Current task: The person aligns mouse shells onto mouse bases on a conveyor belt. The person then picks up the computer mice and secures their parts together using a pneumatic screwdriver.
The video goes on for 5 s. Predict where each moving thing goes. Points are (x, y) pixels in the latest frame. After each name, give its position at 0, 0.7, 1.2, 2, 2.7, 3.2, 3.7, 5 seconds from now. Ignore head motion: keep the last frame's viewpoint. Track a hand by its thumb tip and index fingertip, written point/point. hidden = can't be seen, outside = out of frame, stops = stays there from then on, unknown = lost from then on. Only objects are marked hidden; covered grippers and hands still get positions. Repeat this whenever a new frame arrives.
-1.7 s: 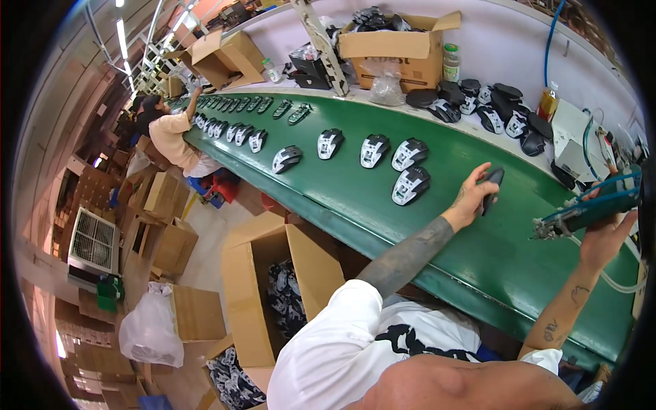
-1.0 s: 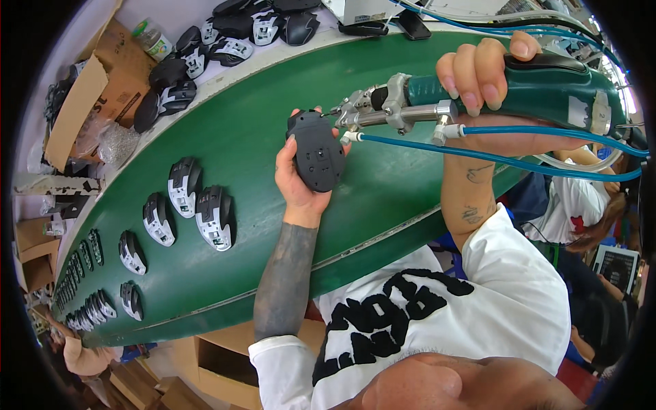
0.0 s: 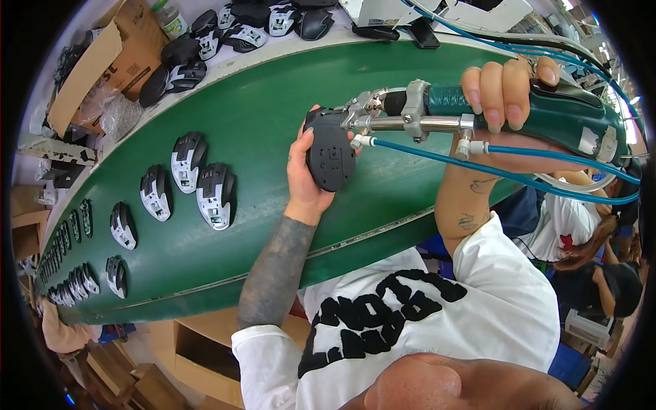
green pneumatic screwdriver: (492, 109) (547, 94) (523, 68) (541, 72) (513, 114) (502, 104) (492, 126) (474, 151)
black and silver mouse: (330, 149) (323, 143) (320, 146) (317, 132) (322, 153) (327, 161) (271, 144) (245, 155)
left hand: (307, 131)/(320, 107) (318, 148)/(312, 126) (317, 147)/(302, 144) (314, 134)/(294, 114) (288, 128)/(309, 105) (296, 132)/(314, 109) (240, 128)/(249, 101) (226, 135)/(230, 108)
right hand: (590, 195)/(551, 80) (553, 122)/(366, 11) (561, 85)/(473, 50) (577, 104)/(498, 30) (603, 164)/(565, 70) (607, 140)/(543, 51) (602, 208)/(579, 101) (608, 233)/(600, 124)

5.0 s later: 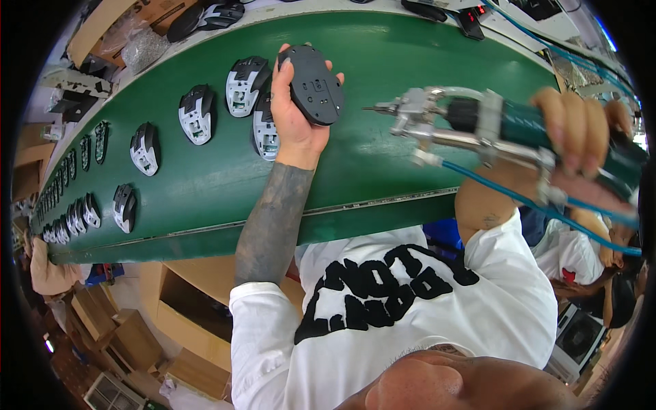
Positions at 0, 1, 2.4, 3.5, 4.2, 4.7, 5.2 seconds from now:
green pneumatic screwdriver: (528, 131) (531, 109) (556, 169) (502, 67) (507, 69) (493, 65) (428, 101)
black and silver mouse: (312, 85) (305, 92) (389, 132) stops
black and silver mouse: (266, 129) (266, 129) (266, 129) (319, 110) (327, 116) (320, 119) (244, 102)
left hand: (286, 67)/(292, 45) (294, 65)/(300, 48) (351, 111)/(325, 79) (291, 89)/(314, 62) (302, 90)/(326, 70) (302, 95)/(328, 72) (233, 94)/(235, 60)
right hand: (619, 230)/(624, 133) (599, 113)/(596, 88) (597, 176)/(611, 144) (570, 82)/(589, 45) unknown

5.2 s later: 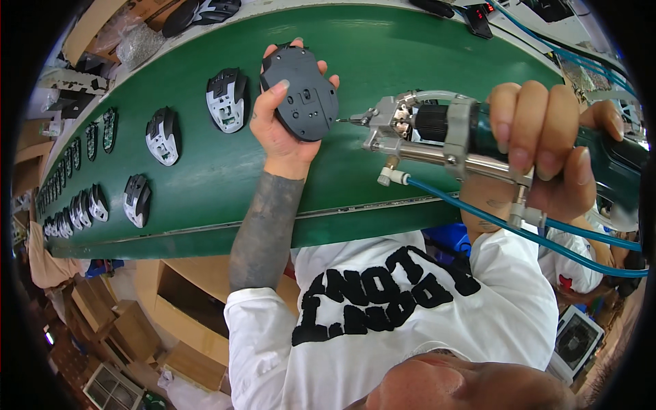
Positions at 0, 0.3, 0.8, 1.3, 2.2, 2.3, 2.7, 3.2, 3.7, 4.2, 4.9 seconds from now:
green pneumatic screwdriver: (507, 131) (499, 133) (479, 127) (492, 162) (568, 119) (566, 125) (564, 104) (556, 99) (559, 108) (550, 102) (508, 120)
black and silver mouse: (301, 93) (304, 96) (300, 105) (317, 107) (416, 70) stops
black and silver mouse: (271, 70) (271, 70) (271, 70) (271, 70) (295, 58) (303, 71) (331, 111) (333, 113) (326, 109) (344, 121) (283, 89)
left hand: (278, 83)/(276, 47) (283, 88)/(281, 48) (282, 89)/(284, 53) (298, 93)/(298, 57) (322, 61)/(295, 32) (309, 55)/(300, 31) (304, 85)/(326, 55) (304, 88)/(326, 56) (307, 84)/(324, 62) (322, 93)/(342, 65) (247, 73)/(265, 41)
right hand: (586, 176)/(620, 134) (573, 171)/(610, 134) (569, 154)/(600, 111) (574, 224)/(620, 175) (608, 139)/(622, 128) unknown

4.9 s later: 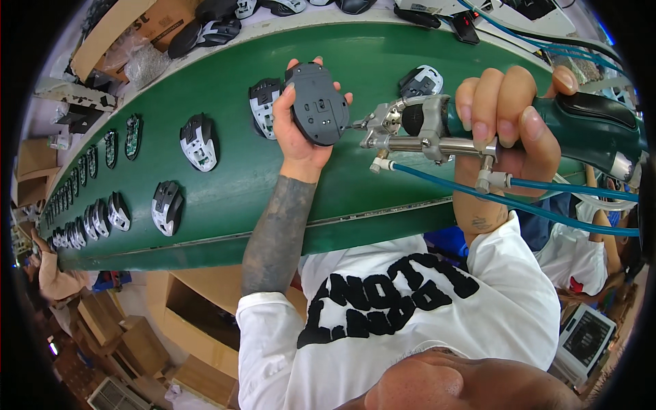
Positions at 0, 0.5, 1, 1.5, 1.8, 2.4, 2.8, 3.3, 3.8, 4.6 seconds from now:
green pneumatic screwdriver: (492, 119) (494, 117) (484, 119) (502, 137) (490, 143) (526, 162) (549, 159) (574, 196) (522, 69) (462, 73)
black and silver mouse: (317, 104) (312, 103) (316, 107) (320, 111) (324, 112) (345, 111) (345, 115) (367, 119) stops
black and silver mouse: (266, 108) (266, 108) (266, 108) (266, 108) (266, 108) (266, 108) (266, 108) (266, 108) (295, 114) (306, 126)
left hand: (287, 88)/(299, 61) (288, 85)/(293, 63) (284, 90)/(295, 66) (289, 89)/(302, 67) (293, 92)/(306, 69) (368, 107)/(338, 76) (353, 123)/(334, 89) (344, 90)/(307, 60) (252, 94)/(283, 71) (288, 115)/(304, 78)
right hand: (533, 121)/(564, 70) (538, 116)/(570, 52) (525, 118)/(553, 71) (590, 170)/(616, 116) (568, 172)/(604, 111) (561, 159)/(561, 120) (559, 154)/(561, 126) (567, 190)/(575, 142) (502, 44)/(502, 12) (503, 65)/(535, 24)

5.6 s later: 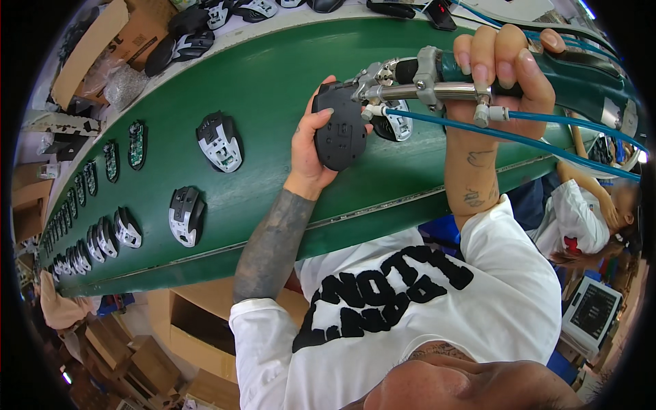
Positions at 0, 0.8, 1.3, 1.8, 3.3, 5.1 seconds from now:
green pneumatic screwdriver: (487, 72) (455, 112) (420, 109) (450, 104) (470, 77) (454, 66)
black and silver mouse: (339, 126) (281, 111) (261, 117) (276, 105) (309, 94) (309, 94)
black and silver mouse: (219, 141) (219, 141) (219, 141) (219, 141) (252, 115) (300, 136)
left hand: (328, 111)/(335, 79) (269, 110)/(258, 68) (256, 115)/(243, 71) (274, 97)/(259, 71) (221, 105)/(233, 76) (279, 118)/(291, 85)
right hand: (533, 66)/(556, 43) (507, 110)/(533, 53) (483, 105)/(510, 50) (547, 103)/(552, 84) (548, 78)/(562, 44) (510, 56)/(539, 8)

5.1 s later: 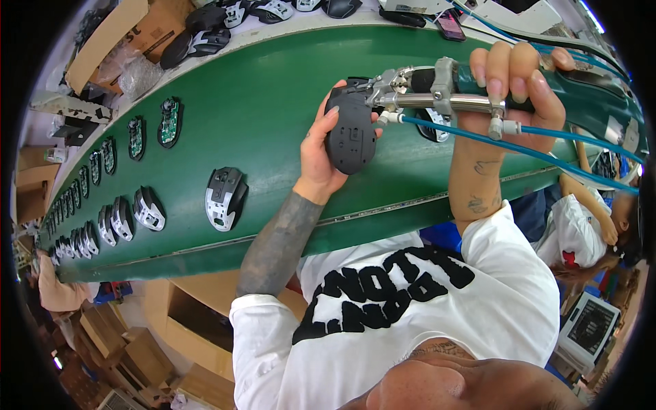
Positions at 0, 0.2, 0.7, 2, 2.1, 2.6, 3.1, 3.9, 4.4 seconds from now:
green pneumatic screwdriver: (502, 87) (505, 99) (469, 115) (413, 129) (440, 113) (483, 80) (486, 76) (453, 64) (427, 56)
black and silver mouse: (350, 129) (311, 108) (297, 111) (302, 114) (304, 112) (315, 111) stops
black and silver mouse shell: (226, 199) (226, 199) (226, 199) (226, 199) (226, 199) (202, 167) (183, 114) (194, 132) (194, 132)
black and silver mouse shell: (149, 209) (149, 209) (149, 209) (149, 209) (149, 209) (149, 209) (149, 209) (136, 154) (153, 157)
left hand: (335, 109)/(344, 82) (296, 95)/(295, 70) (273, 102)/(276, 70) (275, 103)/(275, 75) (301, 101)/(289, 76) (222, 164)/(189, 146) (196, 110)/(172, 103) (150, 150)/(126, 146) (145, 111)/(134, 107)
right hand: (541, 85)/(564, 54) (579, 118)/(596, 85) (509, 109)/(535, 44) (470, 137)/(512, 59) (496, 114)/(526, 37) (512, 76)/(511, 4) (504, 70)/outside (460, 57)/outside (464, 64)/(457, 5)

